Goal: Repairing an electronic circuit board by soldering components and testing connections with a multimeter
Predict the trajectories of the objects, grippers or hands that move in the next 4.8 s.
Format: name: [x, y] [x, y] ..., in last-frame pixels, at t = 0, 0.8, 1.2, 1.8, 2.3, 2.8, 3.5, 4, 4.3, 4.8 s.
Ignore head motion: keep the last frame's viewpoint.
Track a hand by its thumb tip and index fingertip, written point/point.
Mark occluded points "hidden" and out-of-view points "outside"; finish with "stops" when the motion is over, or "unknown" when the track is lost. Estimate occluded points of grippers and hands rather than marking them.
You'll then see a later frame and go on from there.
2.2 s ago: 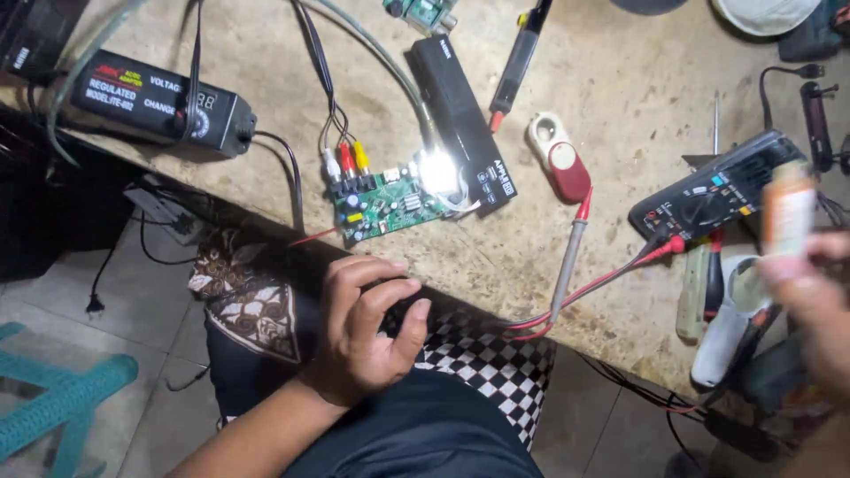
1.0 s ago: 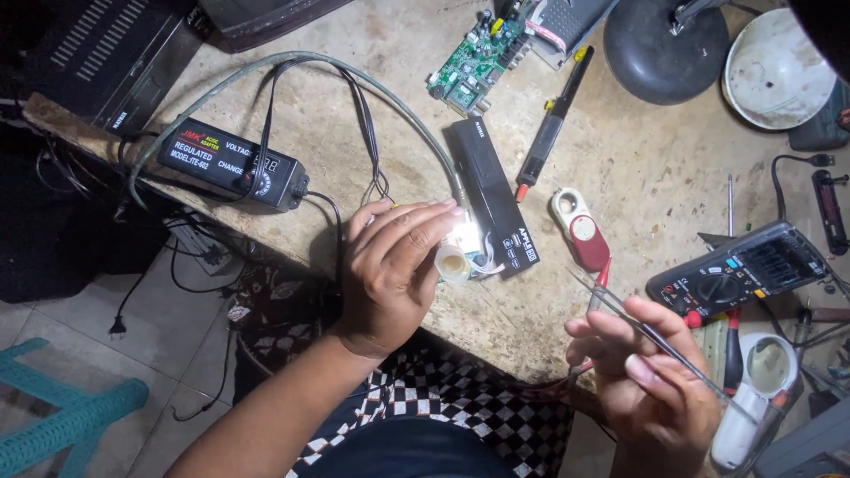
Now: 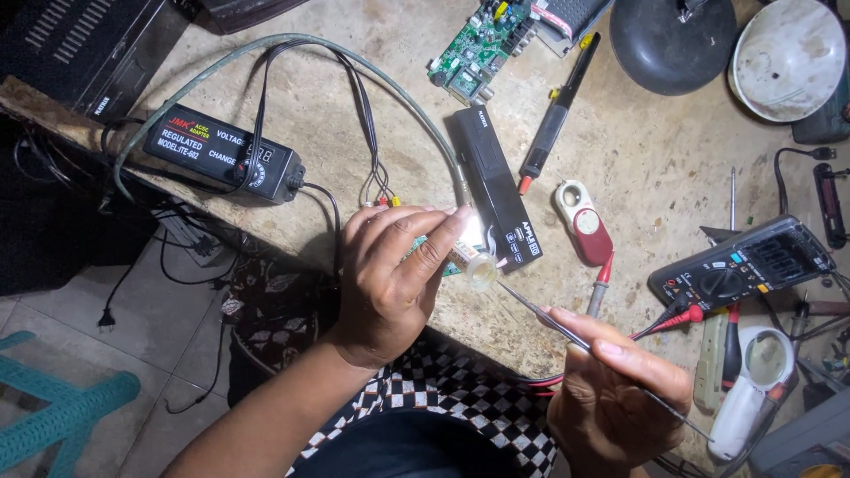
flux syringe tube with orange and white label: [465, 256] [469, 265] [465, 291] [449, 297] [443, 298] [451, 298] [454, 305] [463, 292] [471, 278] [468, 296]
metal tweezers: [604, 360] [610, 317] [554, 404] [524, 435] [498, 424] [512, 394] [521, 408] [564, 403] [693, 391] [669, 403]
left hand: [445, 235]/[465, 212] [434, 246]/[468, 232] [464, 262]/[469, 259] [482, 293]/[446, 281] [485, 276]/[433, 290] [470, 269]/[443, 285] [487, 283]/[443, 300] [475, 282]/[458, 275] [488, 292]/[460, 265] [462, 291]/[466, 269]
right hand: [574, 363]/[609, 353] [590, 321]/[612, 314] [563, 427]/[596, 431] [494, 408]/[506, 404] [473, 396]/[478, 391] [484, 359]/[485, 361] [489, 367]/[494, 378] [527, 380]/[540, 379] [660, 378]/[692, 375] [646, 404]/[672, 390]

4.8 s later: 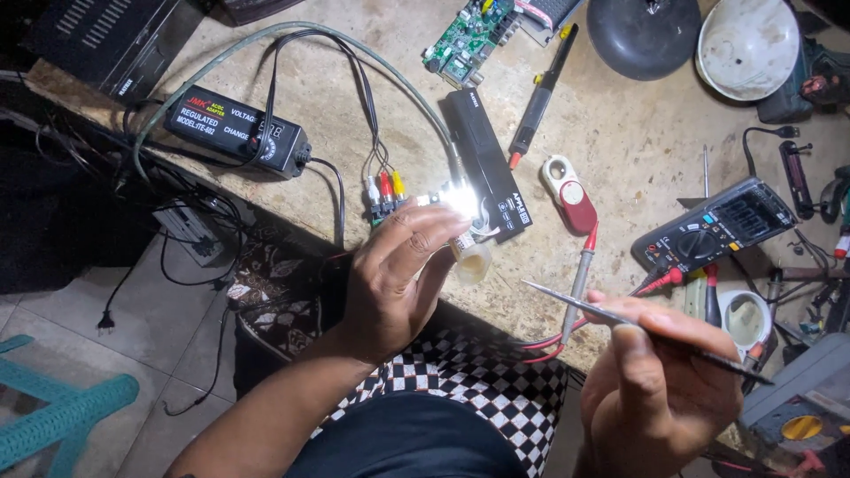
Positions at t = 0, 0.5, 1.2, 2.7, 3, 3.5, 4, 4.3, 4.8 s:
flux syringe tube with orange and white label: [465, 250] [461, 255] [445, 260] [446, 273] [442, 268] [425, 247] [458, 235] [469, 253] [462, 260]
metal tweezers: [647, 332] [620, 365] [571, 378] [501, 356] [536, 380] [623, 338] [608, 336] [590, 347] [572, 356]
left hand: [459, 247]/[463, 223] [449, 255]/[459, 228] [446, 258]/[434, 247] [457, 271]/[433, 268] [461, 267]/[431, 266] [424, 248]/[404, 241] [443, 231]/[446, 216] [453, 239]/[456, 234] [445, 241]/[448, 238]
right hand: [626, 333]/[649, 321] [625, 375]/[648, 372] [610, 422]/[621, 399] [485, 334]/[485, 332] [520, 369]/[525, 364] [636, 349]/[640, 335] [620, 350]/[633, 340] [593, 353]/[606, 351] [565, 365]/[582, 358]

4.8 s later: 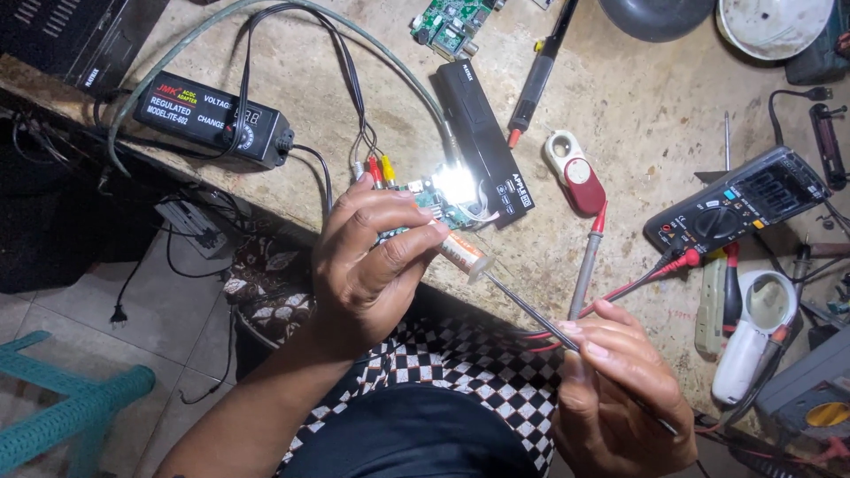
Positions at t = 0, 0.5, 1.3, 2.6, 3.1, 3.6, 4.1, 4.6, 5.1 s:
flux syringe tube with orange and white label: [460, 251] [461, 249] [364, 173] [375, 166] [378, 166] [407, 206] [439, 228] [442, 250] [440, 252]
metal tweezers: [582, 353] [599, 310] [505, 297] [480, 270] [481, 271] [576, 318] [637, 337] [560, 349] [557, 339]
left hand: [442, 231]/[443, 228] [442, 229]/[444, 227] [364, 175]/[347, 159] [371, 174]/[356, 152] [372, 168]/[360, 153] [391, 195]/[388, 185] [422, 217]/[421, 205] [421, 224]/[430, 220] [409, 225]/[429, 224]
right hand: [574, 362]/[593, 355] [620, 321]/[621, 308] [505, 315]/[522, 314] [482, 294]/[493, 304] [480, 293]/[490, 308] [591, 359]/[614, 346] [671, 363]/[663, 340] [561, 360]/[562, 342] [550, 339]/[551, 326]

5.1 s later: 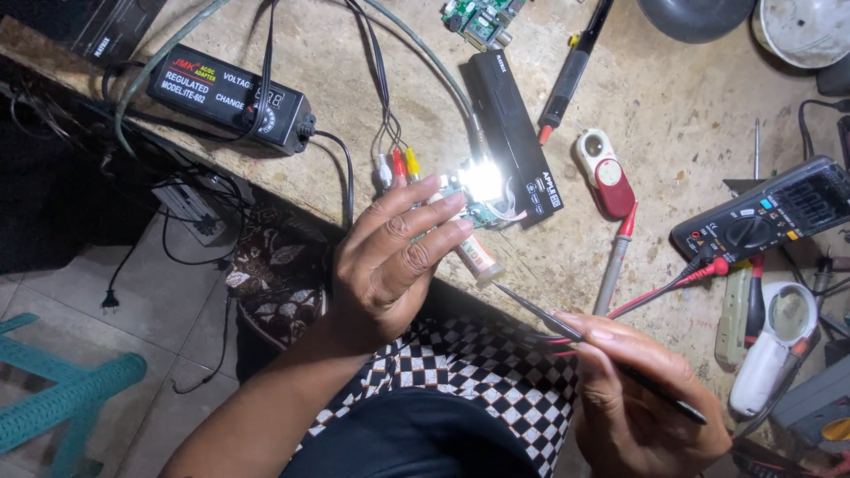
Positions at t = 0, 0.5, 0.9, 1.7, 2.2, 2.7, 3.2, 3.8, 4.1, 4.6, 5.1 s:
flux syringe tube with orange and white label: [475, 255] [473, 254] [395, 165] [417, 86] stops
metal tweezers: [598, 351] [597, 340] [620, 315] [582, 286] [586, 287] [583, 286] [512, 283] [508, 274] stops
left hand: [442, 224]/[468, 224] [438, 222]/[465, 222] [398, 166]/[390, 147] [456, 161]/[447, 146] [476, 254]/[457, 211] [448, 227]/[410, 171] [445, 242]/[431, 158] [440, 237]/[430, 164] stops
right hand: [589, 350]/[591, 337] [601, 334]/[601, 328] [642, 317]/[635, 312] [596, 287]/[593, 287] [599, 287]/[598, 289] [597, 283]/[593, 286] [514, 309]/[530, 301] [512, 299]/[528, 295] stops

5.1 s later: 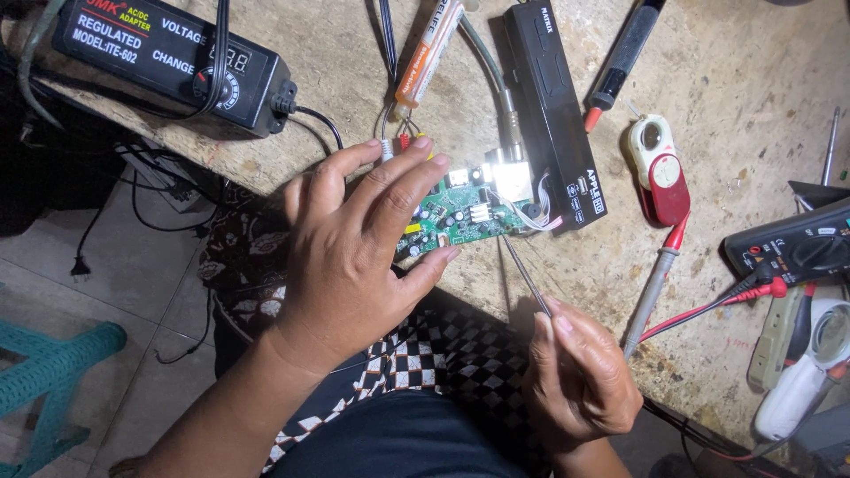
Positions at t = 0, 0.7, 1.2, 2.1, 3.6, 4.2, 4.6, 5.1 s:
right hand: [537, 319]/[556, 324] [528, 319]/[547, 320] [531, 317]/[550, 321] [527, 322]/[548, 322] [524, 318]/[539, 326] stops

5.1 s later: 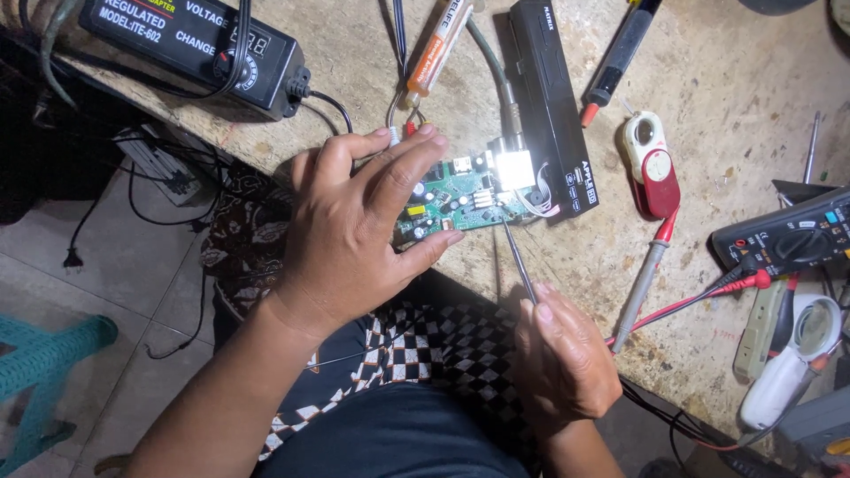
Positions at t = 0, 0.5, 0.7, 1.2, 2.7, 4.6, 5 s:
metal tweezers: [526, 278] [524, 277] [525, 278] [526, 280] [713, 319] [687, 54] [687, 54]
left hand: [456, 236]/[440, 146] [455, 236]/[439, 145] [455, 235]/[439, 145] [456, 237]/[441, 142] [456, 262]/[447, 205] unknown
right hand: [524, 305]/[538, 310] [522, 305]/[538, 312] [522, 305]/[539, 311] [521, 311]/[540, 317] [694, 321]/[720, 325] outside [833, 405]/outside

